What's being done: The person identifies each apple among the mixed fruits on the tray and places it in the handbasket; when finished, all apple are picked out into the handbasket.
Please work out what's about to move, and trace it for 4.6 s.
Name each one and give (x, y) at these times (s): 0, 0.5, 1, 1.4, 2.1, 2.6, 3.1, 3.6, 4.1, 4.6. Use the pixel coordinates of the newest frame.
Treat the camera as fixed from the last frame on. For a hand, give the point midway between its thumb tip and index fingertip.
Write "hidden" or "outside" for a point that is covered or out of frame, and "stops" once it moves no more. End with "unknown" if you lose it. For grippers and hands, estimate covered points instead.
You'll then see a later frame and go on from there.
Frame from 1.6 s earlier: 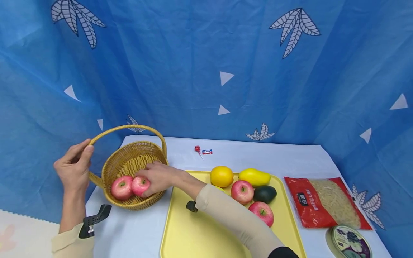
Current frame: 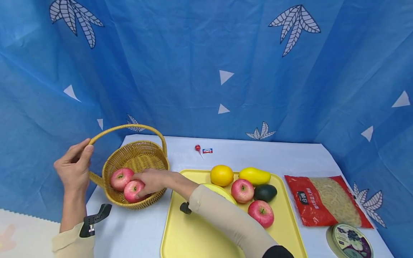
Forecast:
right hand: (129, 191) (132, 189) (136, 183) (146, 181) (175, 185) (200, 187) (225, 191) (247, 202) (256, 212) (257, 219)

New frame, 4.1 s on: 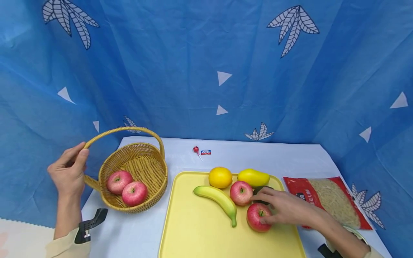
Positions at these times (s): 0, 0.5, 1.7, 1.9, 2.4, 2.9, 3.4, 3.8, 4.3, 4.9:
pink-red apple: (259, 217) (259, 219) (259, 220) (258, 220) (259, 219) (258, 219) (256, 219) (253, 219) (251, 220) (245, 220)
right hand: (255, 214) (256, 222) (254, 223) (254, 222) (253, 222) (252, 222) (250, 222) (247, 222) (244, 223) (239, 224)

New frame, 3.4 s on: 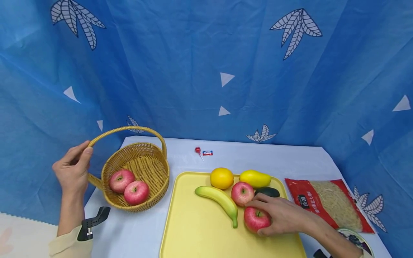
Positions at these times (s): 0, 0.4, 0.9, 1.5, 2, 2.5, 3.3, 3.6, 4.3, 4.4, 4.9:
pink-red apple: (257, 219) (255, 219) (253, 219) (247, 219) (240, 219) (232, 214) (224, 213) (220, 209) (213, 204) (211, 203) (204, 201)
right hand: (251, 223) (248, 223) (245, 223) (240, 225) (234, 224) (227, 220) (217, 218) (213, 214) (206, 210) (204, 209) (197, 208)

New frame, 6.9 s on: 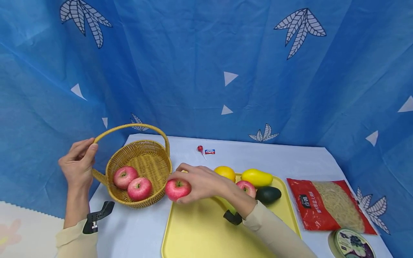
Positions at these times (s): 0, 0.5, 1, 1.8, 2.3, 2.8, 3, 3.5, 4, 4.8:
pink-red apple: (178, 189) (173, 187) (167, 183) (156, 176) (154, 175) (153, 176) (154, 176) (150, 180) (151, 181) (148, 184)
right hand: (170, 194) (165, 192) (159, 187) (149, 179) (147, 178) (147, 179) (147, 180) (144, 183) (144, 184) (141, 188)

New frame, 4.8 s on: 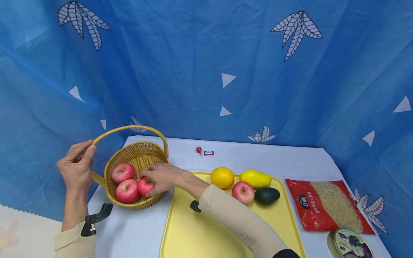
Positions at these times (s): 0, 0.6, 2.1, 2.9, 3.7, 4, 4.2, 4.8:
right hand: (140, 190) (142, 189) (143, 187) (143, 189) (159, 193) (169, 192) (175, 193) (189, 194)

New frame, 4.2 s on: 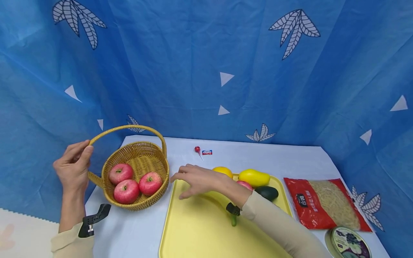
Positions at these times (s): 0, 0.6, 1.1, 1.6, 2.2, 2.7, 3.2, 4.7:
pink-red apple: (245, 186) (245, 186) (245, 186) (245, 186) (238, 189) stops
right hand: (173, 193) (188, 193) (202, 196) (216, 194) (235, 195) (237, 198) stops

